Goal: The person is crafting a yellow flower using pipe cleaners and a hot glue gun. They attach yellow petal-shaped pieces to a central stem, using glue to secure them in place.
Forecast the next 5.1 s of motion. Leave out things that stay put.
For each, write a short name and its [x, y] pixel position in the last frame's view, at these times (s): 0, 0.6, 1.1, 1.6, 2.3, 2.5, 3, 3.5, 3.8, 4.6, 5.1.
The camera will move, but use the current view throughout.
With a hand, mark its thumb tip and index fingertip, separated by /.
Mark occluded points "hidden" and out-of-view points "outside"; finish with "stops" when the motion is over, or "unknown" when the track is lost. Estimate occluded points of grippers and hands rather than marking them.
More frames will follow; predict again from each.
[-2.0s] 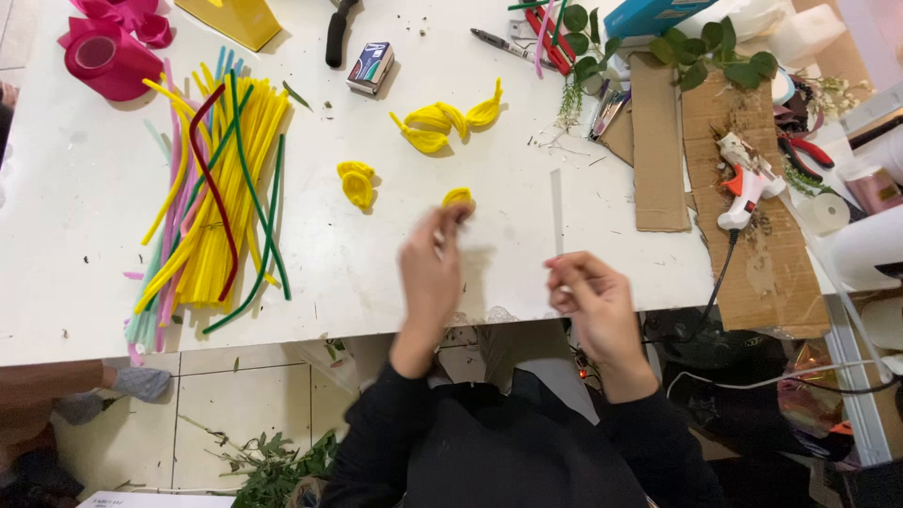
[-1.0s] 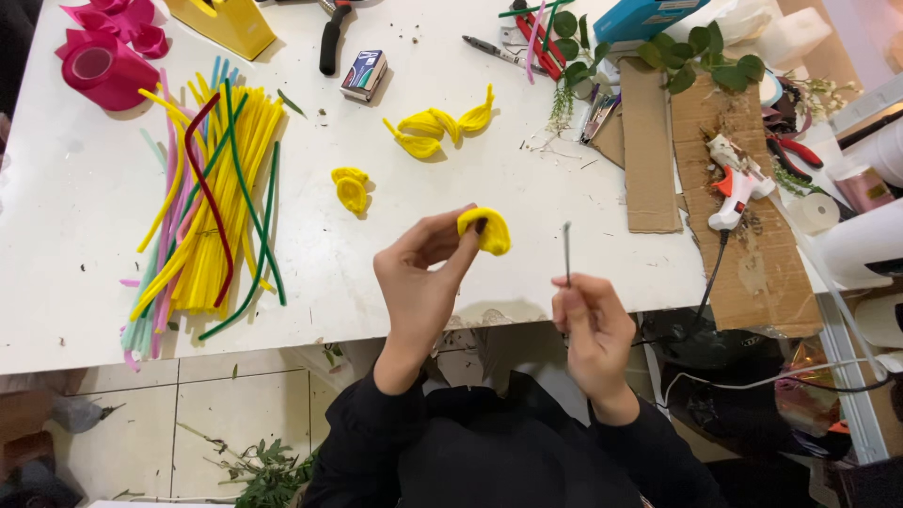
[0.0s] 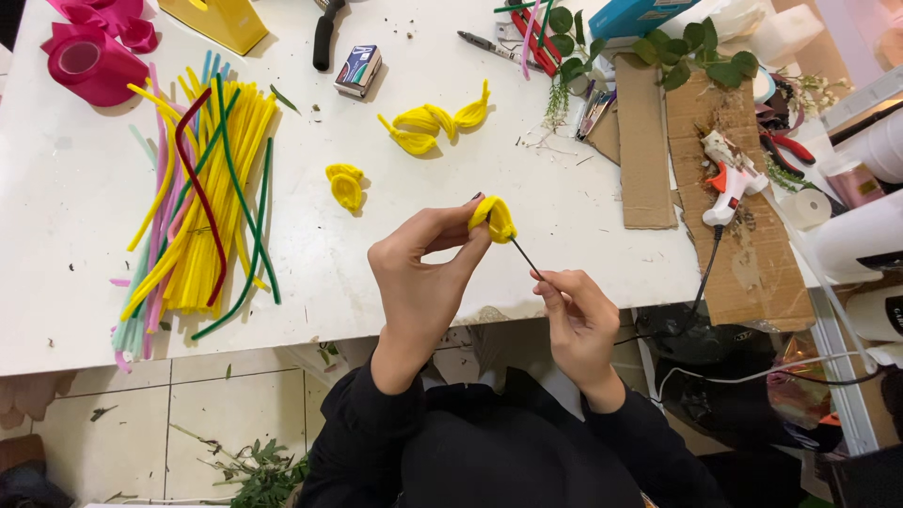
yellow pipe cleaner petal: [494, 219] [497, 222] [496, 220] [499, 211] [494, 229] [502, 232] [522, 237] [525, 239] [524, 245] [514, 244] [512, 242]
left hand: [489, 225]/[484, 202] [493, 231]/[489, 206] [494, 231]/[489, 206] [482, 223]/[490, 184] [486, 234]/[487, 202] [492, 238]/[494, 202] [498, 249]/[507, 210] [513, 256]/[508, 222] [511, 260]/[510, 229] [506, 260]/[501, 230] [504, 261]/[499, 231]
right hand: [545, 281]/[534, 273] [540, 277]/[528, 271] [537, 274]/[521, 268] [544, 275]/[530, 267] [537, 289]/[528, 270] [535, 281]/[532, 273] [545, 271]/[547, 261] [552, 270]/[547, 270] [554, 267]/[544, 270] [544, 262]/[533, 266] [540, 260]/[529, 261]

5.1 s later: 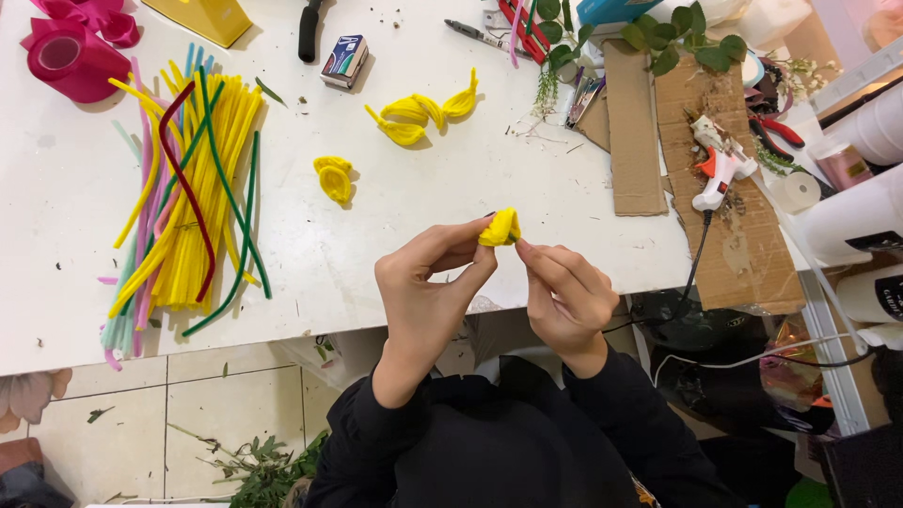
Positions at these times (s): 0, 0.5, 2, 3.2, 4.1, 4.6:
yellow pipe cleaner petal: [501, 227] [499, 228] [498, 211] [484, 212] [477, 215] [481, 223]
left hand: [493, 247]/[488, 216] [491, 246]/[489, 217] [489, 227]/[493, 186] [483, 231]/[497, 200] [479, 232]/[491, 204] [471, 234]/[475, 184]
right hand: [530, 246]/[518, 246] [527, 246]/[516, 246] [520, 241]/[519, 229] [506, 238]/[504, 237] [498, 241]/[494, 240] [509, 250]/[506, 242]

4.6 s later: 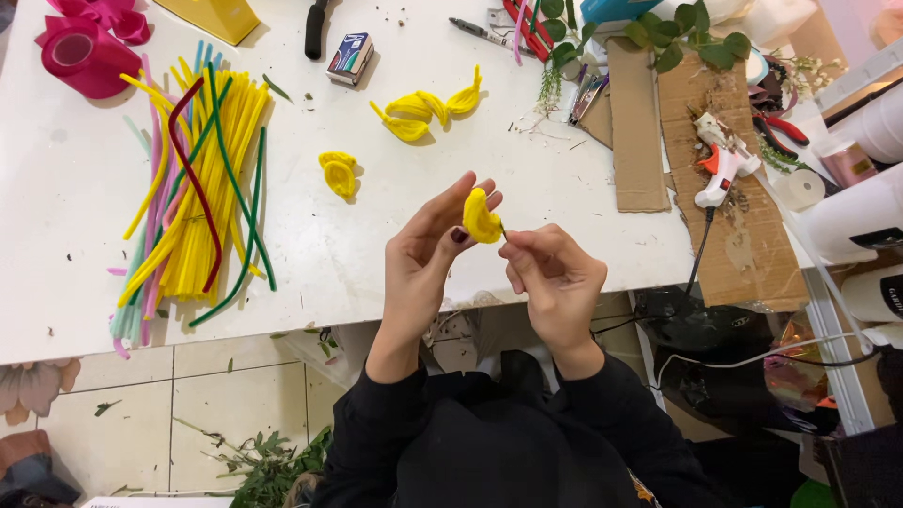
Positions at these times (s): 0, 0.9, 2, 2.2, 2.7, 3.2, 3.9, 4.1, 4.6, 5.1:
thin green wire stem: [505, 237] [507, 232] [438, 280] [403, 274] [213, 382] [338, 295] [428, 268] [432, 272] [442, 277] [448, 275]
yellow pipe cleaner petal: [481, 216] [484, 212] [410, 197] [361, 208] [158, 317] [303, 227] [404, 223] [405, 222] [419, 220] [438, 216]
yellow pipe cleaner petal: [340, 178] [340, 178] [340, 178] [340, 178] [331, 184] [370, 194] [437, 205] [443, 205] [452, 209] [477, 188]
left hand: [471, 226]/[475, 177] [482, 239]/[485, 185] [433, 223]/[433, 214] [385, 228]/[391, 216] [195, 335]/[205, 341] [328, 249]/[336, 246] [422, 237]/[430, 228] [423, 236]/[435, 231] [438, 234]/[447, 231] [450, 234]/[459, 229]
right hand: [509, 244]/[506, 235] [507, 239]/[509, 232] [431, 234]/[435, 227] [427, 223]/[427, 219] [331, 182]/[343, 171] [376, 194]/[387, 173] [446, 211]/[461, 200] [451, 212]/[466, 200] [458, 215]/[474, 202] [483, 190]/[495, 183]

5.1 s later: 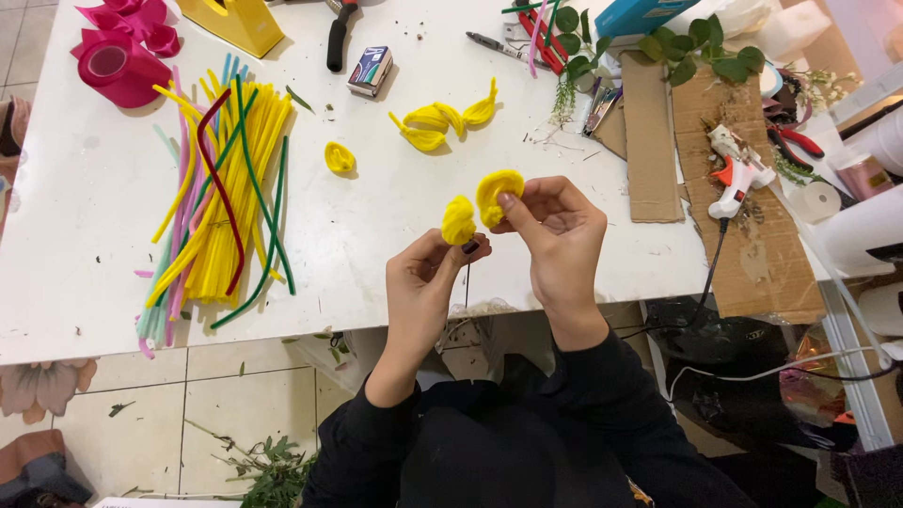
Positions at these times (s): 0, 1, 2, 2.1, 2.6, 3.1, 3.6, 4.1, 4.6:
thin green wire stem: [467, 279] [524, 249] [533, 241] [530, 241] [539, 231] [528, 227] stops
yellow pipe cleaner petal: [459, 222] [510, 157] [492, 145] [486, 145] [484, 145] [463, 150] [460, 155] stops
yellow pipe cleaner petal: [498, 195] [573, 196] [555, 176] [550, 173] [558, 161] [541, 159] stops
white and orange hot glue gun: [739, 169] [739, 169] [767, 164] [799, 160] [716, 183] [642, 205] [638, 206] [638, 207] [634, 215]
left hand: [470, 239]/[479, 235] [574, 206]/[542, 204] [533, 195]/[511, 196] [529, 190]/[507, 194] [544, 172]/[514, 183] [533, 173]/[500, 186] [529, 181]/[499, 190] [536, 176]/[504, 187] [526, 173]/[497, 188]
right hand: [504, 197]/[515, 190] [566, 196]/[564, 189] [737, 182]/[749, 176] [755, 180]/[768, 170] [679, 215]/[688, 190] [645, 239]/[619, 218] [640, 237]/[618, 229] [643, 241]/[622, 227] [638, 244]/[622, 230]

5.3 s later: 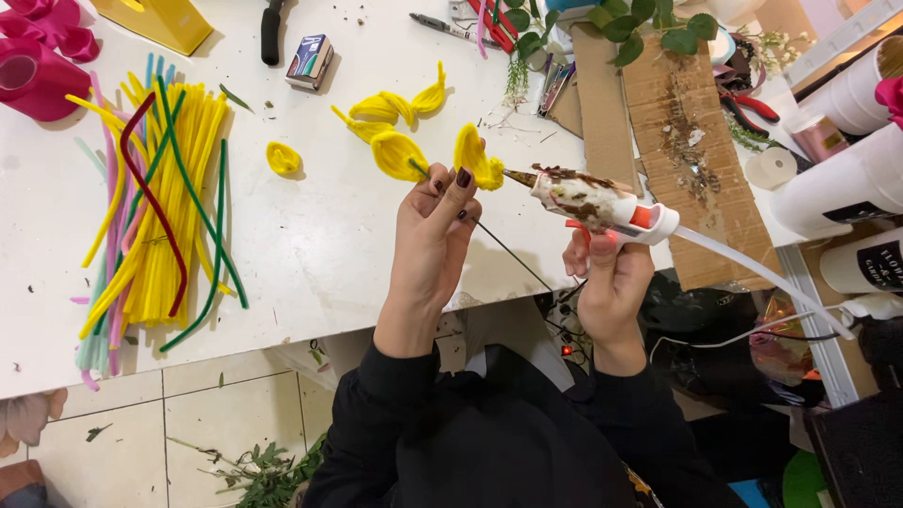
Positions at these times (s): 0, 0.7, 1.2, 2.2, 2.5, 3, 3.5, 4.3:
thin green wire stem: [484, 230] [488, 229] [491, 234] [499, 235] [498, 235] [497, 237] [501, 239] [484, 241]
yellow pipe cleaner petal: [399, 155] [401, 156] [407, 159] [414, 164] [409, 167] [406, 169] [418, 171] [395, 181]
white and orange hot glue gun: [595, 202] [595, 215] [608, 212] [616, 232] [598, 229] [591, 229] [615, 224] [622, 184]
left hand: [468, 170]/[442, 188] [469, 170]/[447, 185] [473, 172]/[453, 190] [469, 172]/[458, 190] [473, 174]/[454, 194] [469, 176]/[448, 194] [471, 175]/[470, 193] [451, 180]/[444, 200]
right hand: [603, 236]/[586, 221] [602, 246]/[583, 233] [611, 243]/[593, 222] [619, 258]/[588, 244] [600, 257]/[587, 247] [592, 254]/[580, 266] [616, 255]/[595, 240] [635, 216]/[600, 205]

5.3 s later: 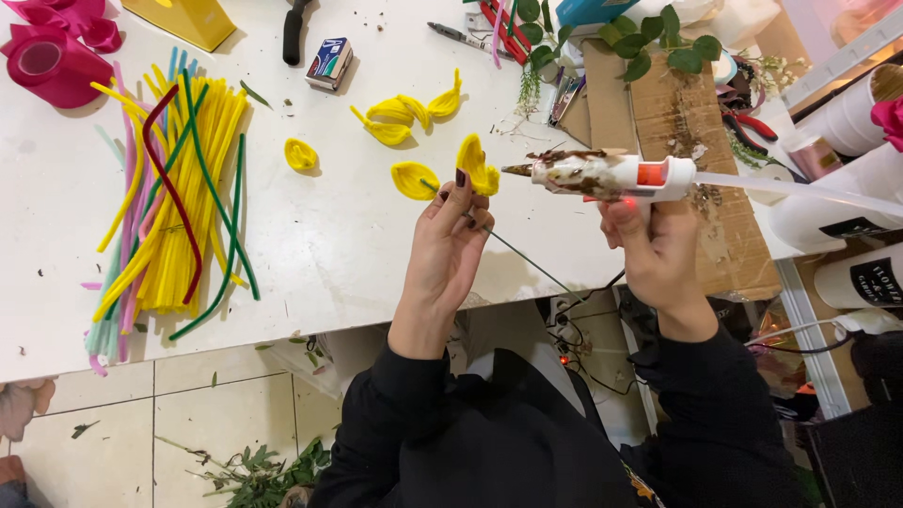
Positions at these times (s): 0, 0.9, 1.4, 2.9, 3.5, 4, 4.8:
thin green wire stem: [497, 237] [505, 238] [524, 245] [479, 296] [483, 276] [482, 263] [479, 299]
yellow pipe cleaner petal: [415, 179] [429, 176] [460, 172] [479, 216] [455, 204] [447, 209] [465, 213]
yellow pipe cleaner petal: [477, 167] [500, 172] [525, 176] [561, 215] [541, 217] [533, 234] [532, 216]
white and orange hot glue gun: [604, 175] [703, 134] [673, 134] [686, 139] stops
left hand: [461, 177]/[462, 188] [487, 184]/[469, 200] [509, 181]/[499, 199] [483, 248]/[508, 270] [495, 232]/[508, 223] [523, 234]/[520, 226] [475, 244]/[503, 253]
right hand: [617, 198]/[612, 200] [701, 144]/[700, 145] [669, 141]/[695, 138] [568, 213]/[590, 200] [552, 208]/[567, 192] [535, 245]/[544, 224] [533, 221]/[550, 205]

